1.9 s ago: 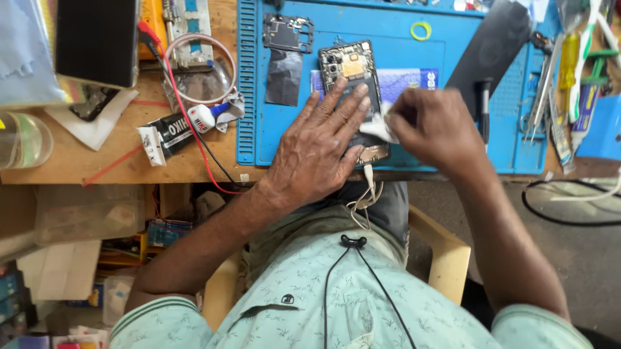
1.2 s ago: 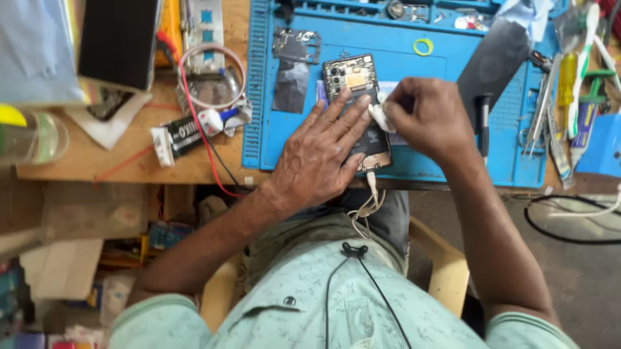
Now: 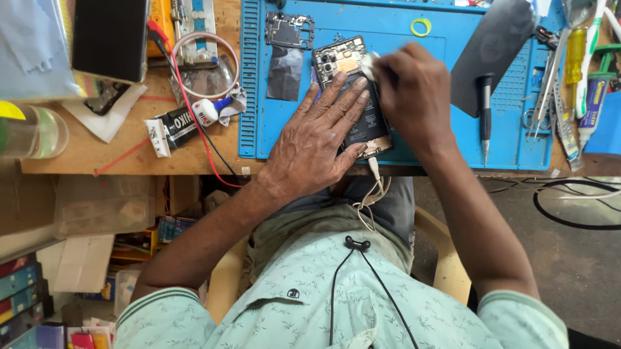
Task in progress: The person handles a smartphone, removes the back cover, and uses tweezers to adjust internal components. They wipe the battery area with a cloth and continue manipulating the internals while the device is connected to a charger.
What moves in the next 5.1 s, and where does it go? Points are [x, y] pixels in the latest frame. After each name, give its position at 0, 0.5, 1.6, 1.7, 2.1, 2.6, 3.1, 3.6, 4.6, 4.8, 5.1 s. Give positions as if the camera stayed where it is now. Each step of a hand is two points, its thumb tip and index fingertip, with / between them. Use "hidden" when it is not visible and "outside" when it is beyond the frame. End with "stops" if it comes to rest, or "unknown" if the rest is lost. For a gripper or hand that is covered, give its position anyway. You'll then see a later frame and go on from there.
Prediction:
opened smartphone: [352, 99] [353, 99] [354, 99] [354, 99] [354, 100] [351, 100] [352, 101] [359, 105] [376, 89] [365, 94] [366, 98]
crumpled white cloth: [369, 65] [364, 59] [376, 88] [382, 92] [385, 120] [390, 136] [384, 131] [419, 211] [518, 205] [490, 197] [437, 164]
white charging cable: [372, 196] [372, 196] [372, 196] [372, 196] [372, 196] [372, 196] [372, 196] [372, 196] [483, 118] [475, 120] [467, 118]
left hand: [364, 148]/[365, 91] [361, 147]/[364, 93] [362, 149]/[369, 95] [362, 149]/[369, 96] [362, 148]/[368, 94] [361, 147]/[368, 93] [361, 149]/[369, 97] [326, 139]/[394, 111] [380, 72]/[379, 42] [369, 82]/[359, 28] [365, 107]/[371, 45]
right hand: [379, 70]/[382, 68] [378, 72]/[383, 74] [392, 100]/[396, 99] [395, 95]/[398, 92] [393, 122]/[396, 122] [395, 128]/[398, 130] [397, 134]/[399, 138] [433, 214]/[430, 202] [526, 212]/[544, 207] [495, 203]/[506, 197] [447, 171]/[454, 160]

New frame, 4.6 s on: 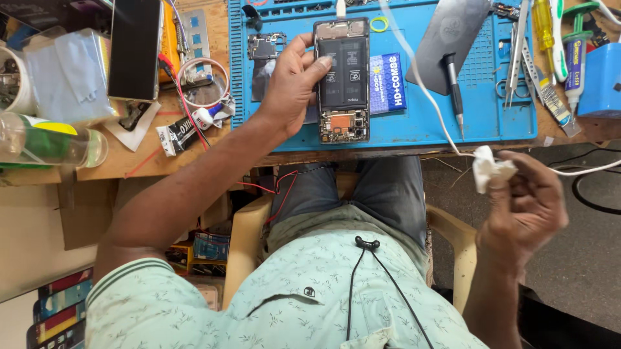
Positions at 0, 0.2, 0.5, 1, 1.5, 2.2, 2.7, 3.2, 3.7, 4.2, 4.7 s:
crumpled white cloth: [490, 169] [453, 160] [393, 132] [344, 148] [373, 58] [361, 112] [352, 75] [352, 71] [442, 74] [469, 79] [511, 67]
white charging cable: [419, 82] [409, 84] [382, 76] stops
left hand: [328, 60]/[328, 37] [326, 72]/[312, 30] [328, 95]/[320, 41] [328, 143]/[326, 129] [282, 159]/[265, 109] [339, 107]/[335, 51] [339, 108]/[334, 51] [336, 107]/[333, 50] [321, 131]/[331, 85] [319, 154]/[335, 107] [318, 141]/[335, 104]
right hand: [500, 174]/[515, 166] [459, 165]/[467, 157] [403, 139]/[405, 126] [351, 157]/[347, 137] [370, 67]/[367, 49] [362, 111]/[364, 105] [354, 69]/[358, 71] [348, 58]/[354, 56] [451, 83]/[445, 74] [481, 86]/[475, 79] [525, 84]/[544, 43]

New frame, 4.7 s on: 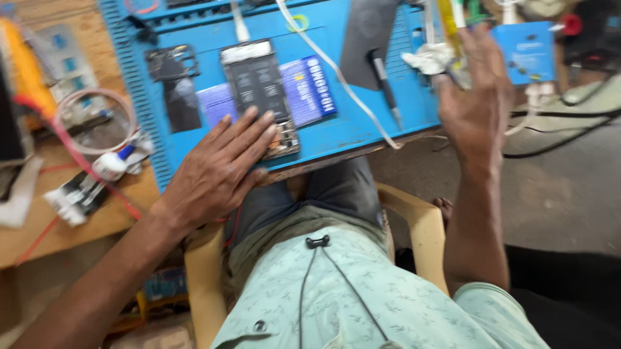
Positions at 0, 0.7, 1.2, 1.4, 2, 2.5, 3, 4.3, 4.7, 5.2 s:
opened smartphone: [260, 99] [260, 102] outside outside outside outside outside [264, 97] stops
left hand: [263, 170]/[273, 126] [252, 176]/[252, 134] outside outside outside outside [214, 76]/[203, 49] [250, 186]/[235, 132] [252, 183]/[234, 128] [254, 181]/[235, 126]
right hand: [448, 77]/[460, 38] [315, 142]/[270, 115] outside outside outside outside [264, 20]/[270, 3] [300, 115]/[272, 107] [296, 113]/[272, 108] [294, 114]/[269, 109]

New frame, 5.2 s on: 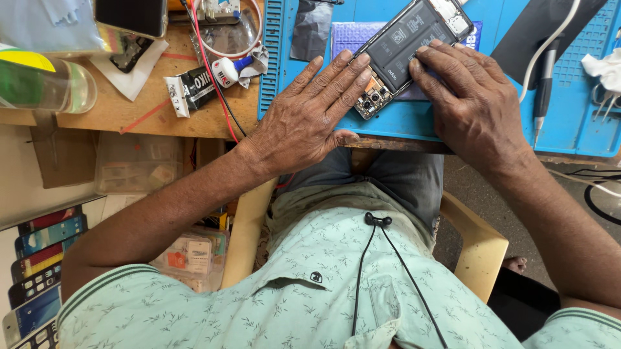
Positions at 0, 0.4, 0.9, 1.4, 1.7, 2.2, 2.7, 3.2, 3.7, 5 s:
opened smartphone: [407, 52] [405, 55] [415, 67] [399, 74] [397, 77] [405, 68] [400, 65] [412, 68] [415, 63] [415, 63]
metal tweezers: hidden hidden outside outside outside outside [474, 144] [487, 148] [526, 172] [475, 163]
left hand: [356, 139]/[365, 74] [360, 143]/[361, 79] [425, 106]/[470, 57] [420, 96]/[441, 34] [404, 98]/[438, 43] [421, 82]/[456, 39] [414, 68]/[439, 5] [433, 83]/[449, 58] [354, 171]/[351, 161] [360, 169]/[378, 111]
right hand: [436, 82]/[412, 67] [473, 83]/[448, 65] [606, 104]/[616, 92] outside outside [604, 126]/outside [453, 111]/[460, 93] [457, 122]/[466, 111] [485, 148]/[495, 137] [452, 135]/[461, 127]

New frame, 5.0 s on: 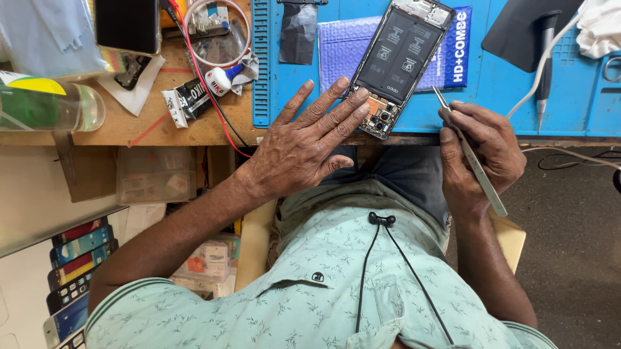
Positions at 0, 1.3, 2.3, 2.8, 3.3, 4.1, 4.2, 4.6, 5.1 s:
metal tweezers: [471, 153] [468, 153] [471, 130] [467, 125] [467, 119] [467, 117] [467, 116] [470, 103] [465, 95]
left hand: [355, 167]/[368, 107] [361, 160]/[367, 93] [417, 128]/[428, 43] stops
right hand: [447, 125]/[454, 116] [443, 126]/[452, 117] [445, 98]/[453, 82] [442, 92]/[449, 76] [443, 87]/[451, 70] [445, 81]/[454, 65] [445, 80]/[454, 63] [446, 67]/[453, 51] [445, 58]/[452, 40]

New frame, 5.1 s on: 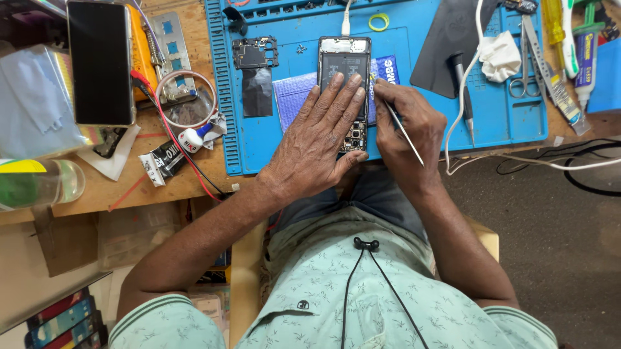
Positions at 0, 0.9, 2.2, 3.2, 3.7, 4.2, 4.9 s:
metal tweezers: [400, 126] [411, 147] [402, 161] [402, 113] [401, 112] [400, 110] [413, 79]
left hand: [367, 155]/[360, 89] [367, 155]/[358, 90] [367, 153]/[356, 88] [362, 153]/[353, 87] [362, 152]/[351, 86] [359, 166]/[347, 99] [356, 168]/[348, 102]
right hand: [376, 100]/[378, 86] [378, 118]/[379, 109] [376, 122]/[375, 110] [375, 95]/[373, 81] [372, 81]/[371, 73] [374, 75]/[371, 64] [376, 60]/[373, 54]

